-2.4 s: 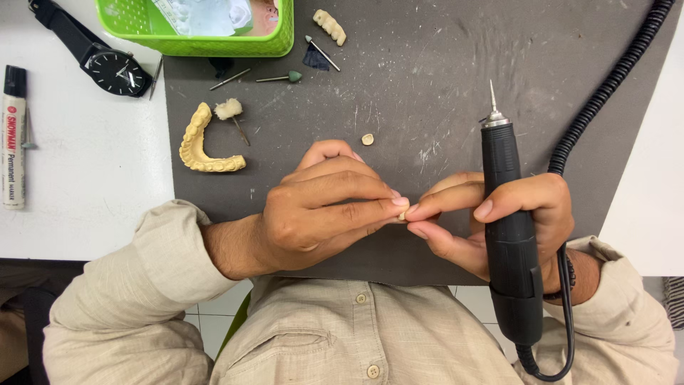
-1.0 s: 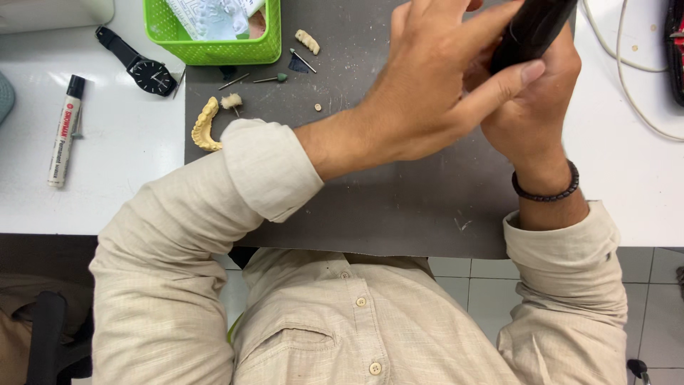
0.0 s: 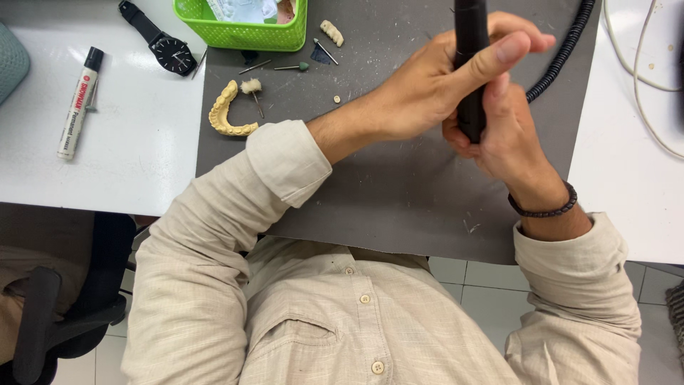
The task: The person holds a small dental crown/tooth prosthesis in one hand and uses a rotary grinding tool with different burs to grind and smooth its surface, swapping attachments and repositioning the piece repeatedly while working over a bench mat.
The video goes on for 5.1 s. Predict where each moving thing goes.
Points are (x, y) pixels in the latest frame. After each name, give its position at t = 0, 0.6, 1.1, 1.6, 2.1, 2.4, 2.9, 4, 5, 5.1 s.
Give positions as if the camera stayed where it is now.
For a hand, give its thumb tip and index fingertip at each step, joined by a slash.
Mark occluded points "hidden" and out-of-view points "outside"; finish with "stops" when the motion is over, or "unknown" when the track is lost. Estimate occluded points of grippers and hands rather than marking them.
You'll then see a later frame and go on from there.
black rotary handpiece: (471, 66) (413, 108) (460, 85) (394, 146) (402, 120) (399, 112) (415, 120) (458, 75) (403, 124) (402, 125)
thin pointed metal bur: hidden hidden hidden (311, 100) (90, 26) (284, 92) (272, 82) stops
cream fluffy polishing wheel on a shank: (251, 87) (251, 87) (251, 87) (251, 87) (251, 87) (251, 87) (251, 87) (418, 104) (325, 10) (317, 5)
left hand: (518, 43)/(536, 55) (343, 68)/(345, 70) (218, 25)/(227, 21) (329, 120)/(336, 118) (136, 44)/(159, 39) (294, 108)/(278, 91) (236, 73)/(255, 57) (404, 136)/(403, 121) (314, 41)/(314, 21) (308, 35)/(308, 14)
right hand: (507, 71)/(457, 120) (420, 136)/(440, 137) (481, 101)/(459, 138) (405, 164)/(417, 171) (412, 134)/(420, 160) (409, 128)/(418, 153) (404, 162)/(411, 157) (408, 119)/(429, 115) (383, 165)/(394, 153) (382, 165)/(393, 154)

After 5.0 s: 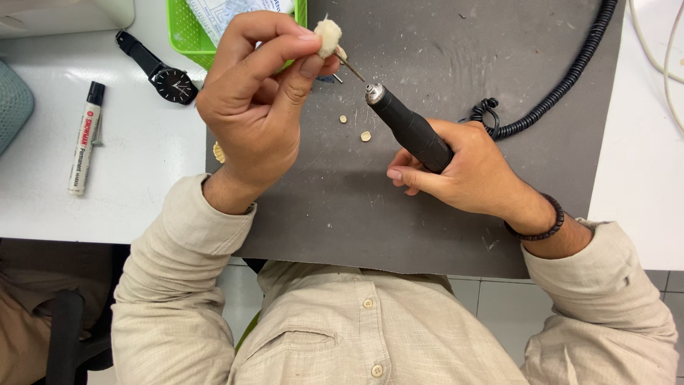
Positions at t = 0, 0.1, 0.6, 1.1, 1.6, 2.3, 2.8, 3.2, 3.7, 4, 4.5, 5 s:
black rotary handpiece: (413, 132) (412, 132) (409, 134) (421, 131) (424, 133) (455, 122) (553, 99) (463, 182) (455, 194) (454, 188) (465, 193) (473, 182)
small ivory dental crown: (366, 136) (366, 136) (366, 136) (366, 136) (366, 136) (366, 136) (386, 145) (402, 152) (393, 162) (401, 158) (410, 173) (420, 189)
cream fluffy polishing wheel on a shank: (327, 37) (319, 32) (332, 47) (362, 68) (375, 76) (450, 37) (570, 43) (440, 195) (426, 213) (420, 200) (440, 215) (486, 170)
left hand: (317, 59)/(316, 39) (310, 53)/(309, 33) (320, 69)/(318, 55) (361, 99)/(355, 69) (381, 115)/(372, 60) (377, 144)/(381, 91) (371, 150)/(380, 138) (386, 146)/(401, 122) (394, 166)/(410, 150) (402, 172)/(416, 148) (407, 176)/(418, 183) (408, 202)/(423, 183)
right hand: (393, 175)/(404, 161) (393, 174)/(404, 162) (392, 176)/(404, 164) (403, 153)/(417, 149) (406, 164)/(427, 167) (436, 155)/(432, 143) (529, 97)/(526, 94) (410, 168)/(423, 141) (407, 172)/(414, 159) (404, 172)/(412, 152) (416, 177)/(421, 162) (423, 186)/(425, 173)

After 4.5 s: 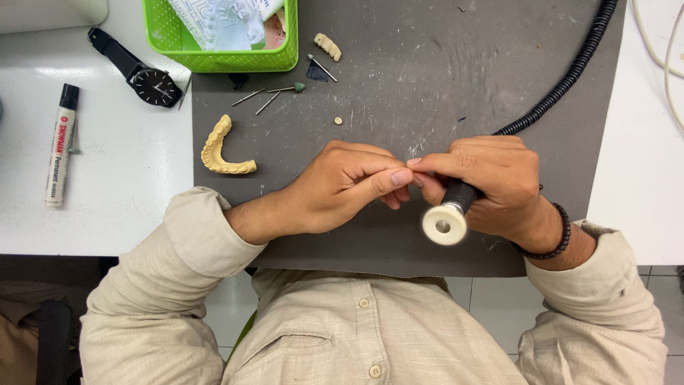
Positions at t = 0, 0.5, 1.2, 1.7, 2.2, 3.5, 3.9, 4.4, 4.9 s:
black rotary handpiece: (463, 192) (471, 181) (483, 175) (500, 169) (501, 162) (503, 168) (503, 167) (505, 167) (500, 172)
small ivory dental crown: (407, 173) (418, 190) (412, 193) (410, 176) (411, 186) (412, 197) stops
cream fluffy polishing wheel on a shank: (444, 226) (495, 180) (466, 164) (465, 174) (427, 191) (430, 196) (431, 193) (432, 189) (427, 207)
left hand: (404, 176)/(415, 183) (405, 203)/(422, 184) (403, 202)/(413, 178) (405, 191)/(410, 169) (403, 200)/(412, 177) (401, 206)/(414, 184) stops
right hand: (413, 176)/(418, 161) (420, 186)/(423, 172) (419, 190)/(438, 161) (434, 180)/(478, 159) (401, 204)/(467, 181) (399, 212)/(473, 189) (400, 212)/(471, 187) (392, 209)/(467, 185) (399, 213)/(469, 196)

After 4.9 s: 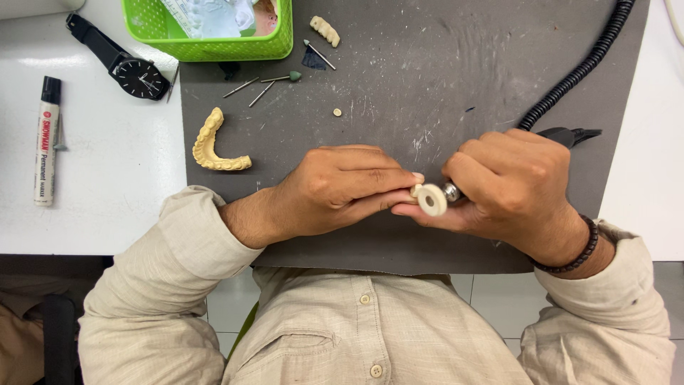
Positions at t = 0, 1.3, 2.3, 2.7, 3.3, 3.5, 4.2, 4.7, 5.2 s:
black rotary handpiece: (509, 164) (509, 164) (509, 166) (509, 177) (490, 184) (492, 182) (521, 161) (529, 158) (498, 177)
small ivory dental crown: (415, 190) (415, 188) (417, 193) (413, 168) (424, 198) (423, 199) (421, 199) (418, 189) (415, 187)
cream fluffy polishing wheel on a shank: (431, 200) (431, 198) (432, 205) (480, 233) (463, 249) (468, 250) (438, 202) (448, 183) (471, 246)
left hand: (405, 201)/(416, 178) (405, 198)/(415, 174) (407, 203)/(421, 179) (404, 181)/(418, 158) (411, 208)/(418, 181) (413, 209)/(425, 185) (410, 207)/(424, 184) (409, 200)/(415, 177) (408, 200)/(416, 172)
right hand: (402, 206)/(475, 188) (400, 203)/(474, 186) (399, 208)/(476, 193) (430, 177)/(443, 162) (426, 187)/(438, 180) (423, 191)/(437, 184) (402, 218)/(491, 193) (406, 206)/(486, 171) (425, 192)/(425, 177)

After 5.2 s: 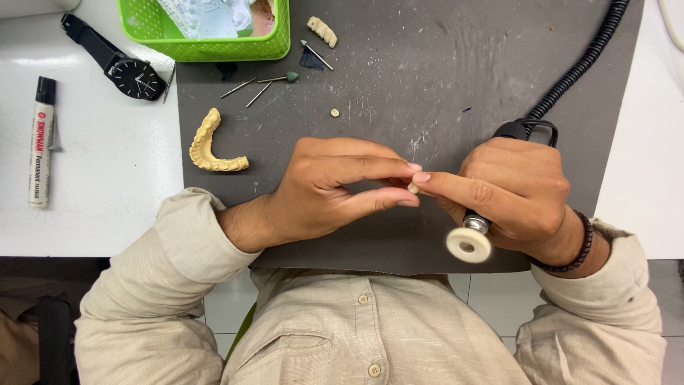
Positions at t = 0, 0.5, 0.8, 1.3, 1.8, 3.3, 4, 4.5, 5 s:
black rotary handpiece: (495, 176) (494, 172) (509, 154) (514, 157) (520, 155) (523, 156) (518, 160) (516, 159) (504, 177)
cream fluffy polishing wheel on a shank: (468, 246) (465, 230) (441, 191) (429, 189) (440, 178) (435, 192) (429, 196) (431, 192) (471, 257)
right hand: (423, 192)/(422, 177) (416, 182)/(430, 163) (402, 200)/(478, 178) (401, 194)/(484, 183) (402, 196)/(487, 175) (403, 202)/(491, 185) (399, 201)/(485, 188) (397, 197)/(484, 186) (422, 189)/(426, 177)

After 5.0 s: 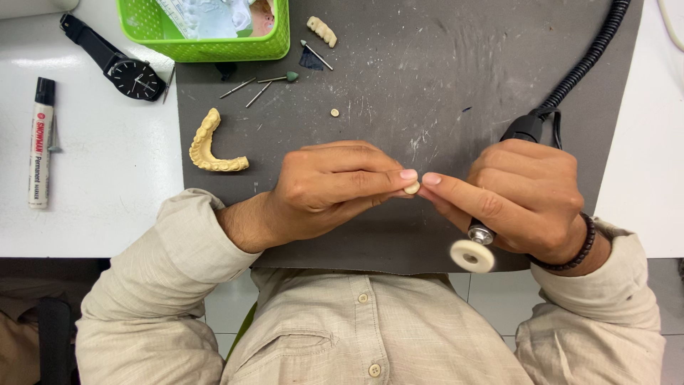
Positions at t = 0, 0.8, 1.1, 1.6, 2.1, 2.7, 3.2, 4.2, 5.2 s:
black rotary handpiece: (504, 176) (492, 178) (518, 167) (520, 157) (524, 156) (523, 157) (522, 162) (493, 174) (513, 160)
small ivory dental crown: (411, 187) (416, 196) (412, 188) (416, 200) (417, 200) (416, 199) (415, 195) (414, 182) (417, 199)
cream fluffy polishing wheel on a shank: (471, 257) (481, 244) (476, 214) (435, 203) (436, 201) (434, 198) (456, 203) (475, 235) (434, 199)
left hand: (402, 197)/(412, 177) (406, 208)/(418, 185) (407, 201)/(423, 175) (405, 213)/(425, 189) (403, 213)/(423, 192) (404, 211)/(421, 191) (406, 208)/(419, 186) (405, 190)/(417, 171) (408, 212)/(414, 189)
right hand: (422, 189)/(427, 177) (419, 192)/(437, 181) (420, 186)/(462, 175) (399, 213)/(493, 191) (400, 214)/(497, 191) (401, 211)/(494, 191) (411, 217)/(491, 180) (424, 179)/(428, 167) (398, 218)/(490, 191)

